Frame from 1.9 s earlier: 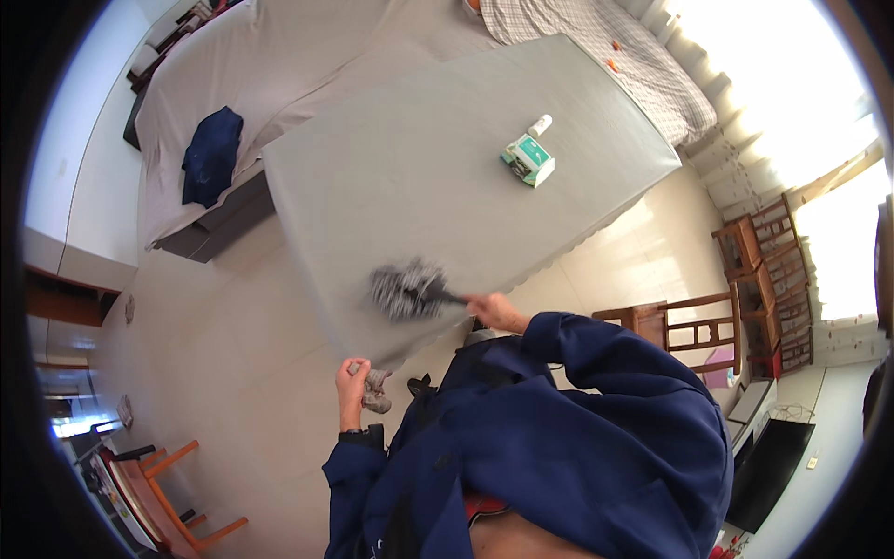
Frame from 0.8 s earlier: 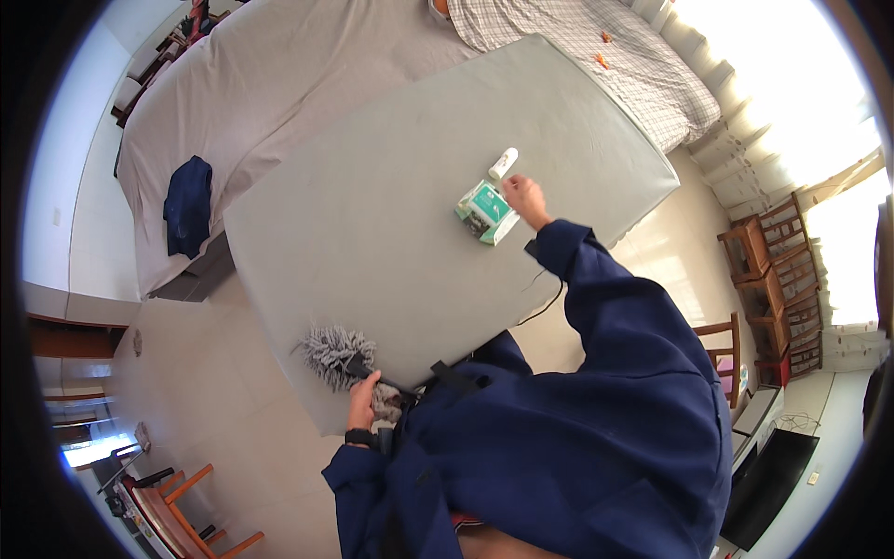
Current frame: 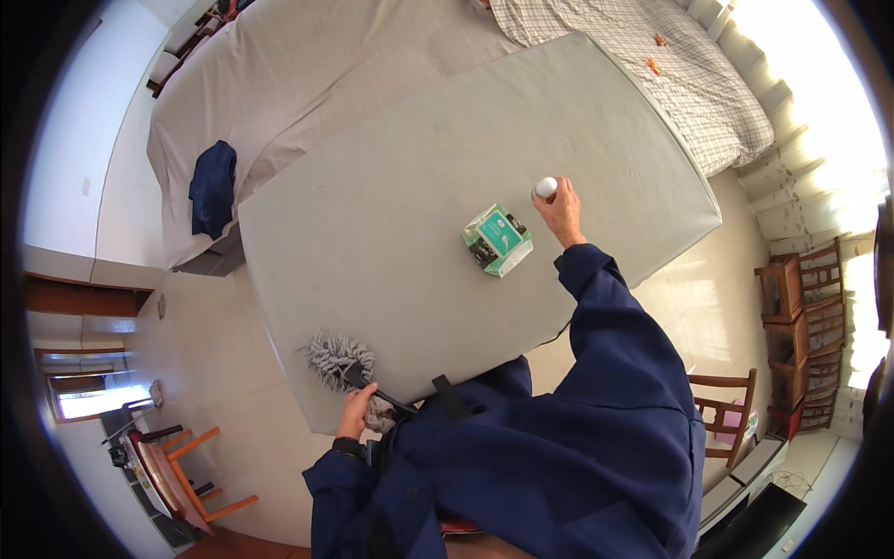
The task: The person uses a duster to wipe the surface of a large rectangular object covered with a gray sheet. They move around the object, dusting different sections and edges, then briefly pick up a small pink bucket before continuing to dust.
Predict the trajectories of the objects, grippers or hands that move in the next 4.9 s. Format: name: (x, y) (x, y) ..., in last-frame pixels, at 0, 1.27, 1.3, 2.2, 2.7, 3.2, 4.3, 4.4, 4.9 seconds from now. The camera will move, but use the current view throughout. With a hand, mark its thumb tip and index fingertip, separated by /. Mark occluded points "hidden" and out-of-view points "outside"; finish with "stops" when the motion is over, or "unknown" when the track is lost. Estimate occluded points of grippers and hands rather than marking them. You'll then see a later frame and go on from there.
gray fluffy duster with black handle: (348, 368) (419, 303) (426, 298) (410, 354) (417, 317) (430, 302) (405, 286) (372, 311) (360, 410)
crumpled gray rag: (380, 415) (390, 411) (382, 417) (351, 462) (350, 461) (353, 465) (362, 477) stops
left hand: (375, 384)/(375, 388) (398, 386)/(392, 386) (387, 393)/(382, 393) (342, 445)/(346, 452) (345, 453)/(342, 448) (345, 458)/(345, 456) (349, 469)/(353, 467) stops
right hand: (539, 196)/(551, 186) (453, 345)/(456, 342) (457, 343)/(459, 344) (449, 383)/(451, 380) (442, 356)/(449, 353) (458, 337)/(467, 339) (427, 319)/(434, 316) (406, 346)/(410, 339) (391, 397)/(400, 393)

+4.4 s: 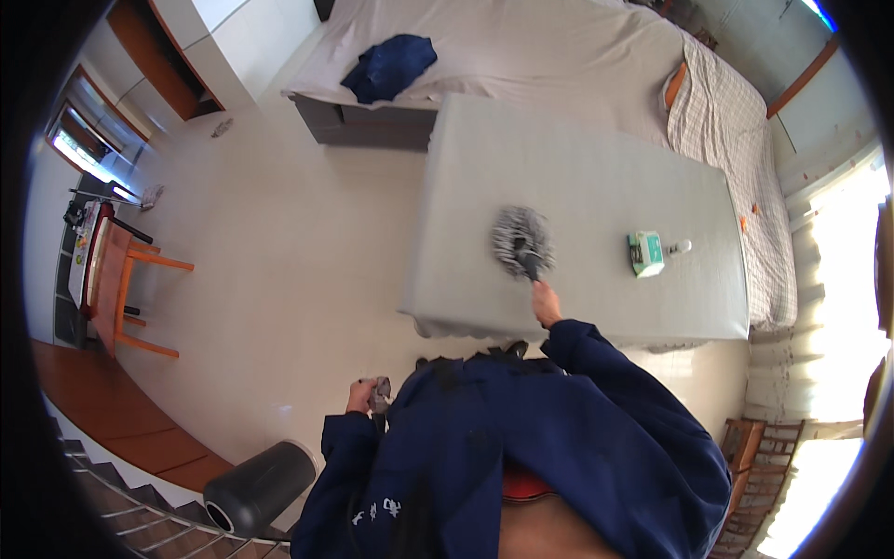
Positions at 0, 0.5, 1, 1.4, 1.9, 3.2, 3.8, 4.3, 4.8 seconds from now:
gray fluffy duster with black handle: (524, 247) (471, 317) (537, 214) (443, 253) (481, 222) (432, 220) (503, 239) (453, 155) (449, 100)
crumpled gray rag: (380, 394) (388, 390) (377, 411) (367, 423) (353, 406) (265, 358) (274, 301) (289, 208) (311, 141)
left hand: (376, 378)/(377, 380) (384, 373)/(385, 376) (372, 396)/(374, 399) (362, 410)/(363, 414) (347, 389)/(350, 391) (268, 347)/(268, 348) (277, 289)/(280, 291) (296, 194)/(296, 198) (323, 130)/(321, 134)
right hand: (534, 291)/(536, 288) (522, 317)/(524, 321) (541, 241)/(538, 250) (470, 284)/(477, 286) (512, 254)/(513, 264) (430, 259)/(436, 251) (477, 263)/(488, 261) (431, 185)/(444, 183) (429, 121)/(440, 120)

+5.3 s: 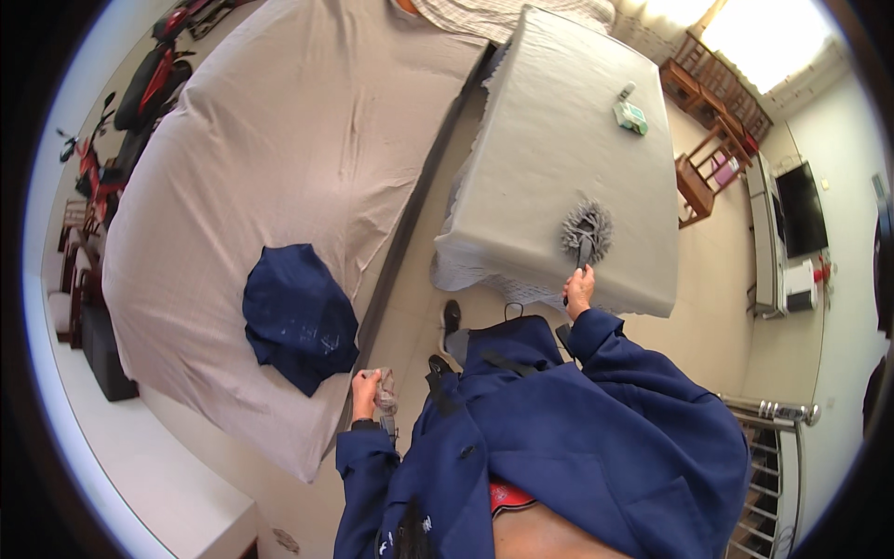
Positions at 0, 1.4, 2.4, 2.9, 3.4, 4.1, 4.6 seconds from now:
gray fluffy duster with black handle: (587, 238) (509, 194) (549, 248) (493, 240) (593, 299) (558, 261) (510, 205)
crumpled gray rag: (386, 393) (453, 145) (470, 138) (470, 137) (465, 124) (475, 142) (455, 142)
left hand: (380, 372)/(378, 374) (475, 145)/(468, 143) (493, 141)/(481, 136) (491, 141)/(481, 138) (483, 128)/(475, 129) (494, 148)/(485, 148) (473, 143)/(466, 145)
right hand: (573, 267)/(578, 261) (503, 240)/(513, 231) (504, 256)/(515, 264) (453, 271)/(469, 274) (563, 298)/(565, 296) (511, 275)/(525, 284) (490, 246)/(508, 238)

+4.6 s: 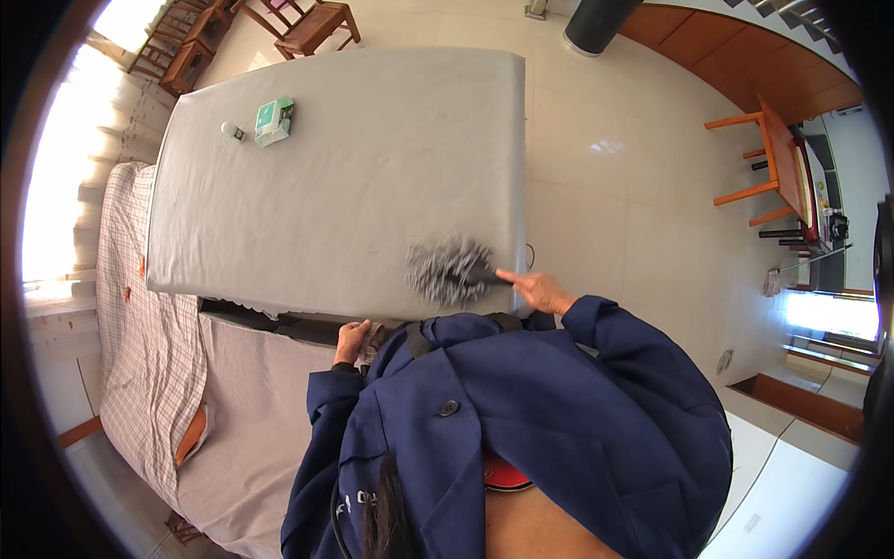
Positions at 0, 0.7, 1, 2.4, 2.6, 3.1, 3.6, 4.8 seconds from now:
gray fluffy duster with black handle: (458, 273) (497, 205) (467, 279) (435, 210) (437, 279) (451, 197) (481, 229) (417, 205)
right hand: (515, 287)/(501, 269) (531, 251)/(526, 230) (526, 295)/(511, 278) (476, 246)/(468, 226) (497, 284)/(478, 269) (483, 238)/(478, 218) (526, 257)/(516, 237) (452, 238)/(447, 217)

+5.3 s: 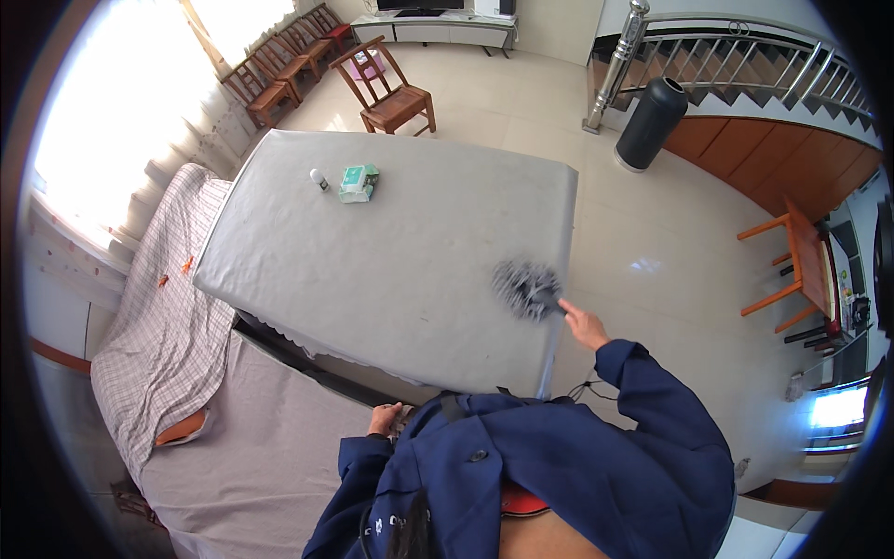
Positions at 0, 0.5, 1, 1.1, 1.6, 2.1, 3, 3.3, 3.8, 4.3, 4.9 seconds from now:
gray fluffy duster with black handle: (532, 292) (450, 306) (524, 303) (534, 286) (464, 360) (450, 284) (490, 303) (464, 356) (465, 260) (452, 344) (388, 285)
crumpled gray rag: (404, 418) (409, 420) (405, 428) (400, 414) (356, 353) (345, 349) (342, 349) (346, 364) hidden hidden hidden
left hand: (400, 402)/(402, 410) (405, 405)/(406, 413) (403, 415)/(403, 422) (398, 399)/(395, 406) (355, 333)/(347, 337) (341, 334)/(336, 336) (340, 335)/(331, 335) (345, 349)/(335, 351) (341, 347)/(343, 351) (342, 317)/(345, 322) (361, 309)/(362, 313)
right hand: (566, 318)/(560, 301) (482, 336)/(476, 317) (555, 338)/(551, 320) (550, 327)/(553, 309) (508, 390)/(502, 372) (455, 328)/(462, 312) (497, 351)/(503, 335) (513, 380)/(504, 363) (462, 300)/(468, 287) (483, 369)/(480, 352) (394, 319)/(398, 302)

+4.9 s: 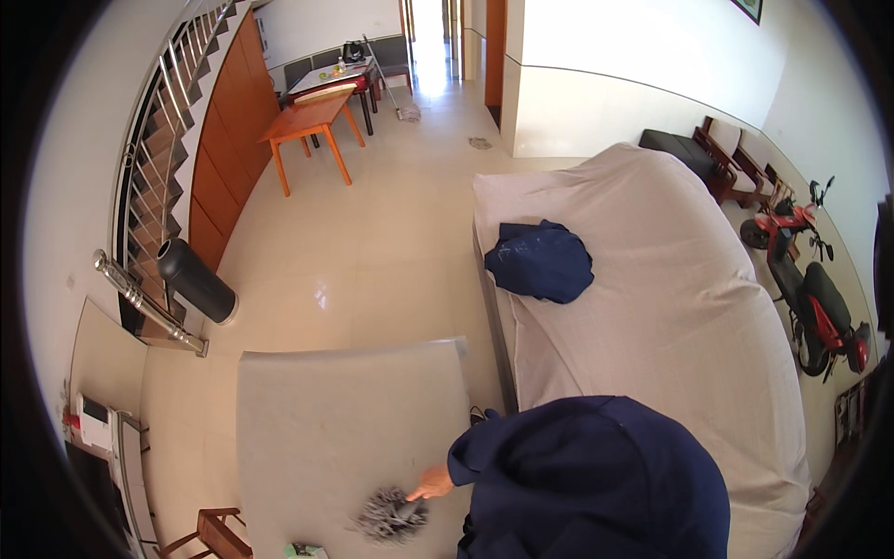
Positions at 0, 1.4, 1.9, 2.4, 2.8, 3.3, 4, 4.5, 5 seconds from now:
gray fluffy duster with black handle: (395, 511) (406, 412) (371, 381) (425, 510) (375, 406) (412, 500) (349, 484) (423, 505) outside
crumpled gray rag: hidden hidden hidden hidden hidden (487, 551) (530, 544) (554, 537) (548, 545)
left hand: (431, 528)/(435, 526) (437, 517)/(439, 518) (450, 529)/(450, 530) (459, 538)/(458, 539) (461, 541)/(459, 542) (479, 546)/(481, 551) (513, 546)/(515, 555) (538, 540)/(547, 542) (531, 548)/(537, 553)
right hand: (425, 496)/(408, 498) (451, 414)/(433, 407) (407, 379)/(393, 374) (446, 478)/(431, 490) (411, 390)/(393, 389) (441, 474)/(423, 479) (380, 470)/(362, 469) (421, 460)/(410, 475) (432, 528)/(416, 536)

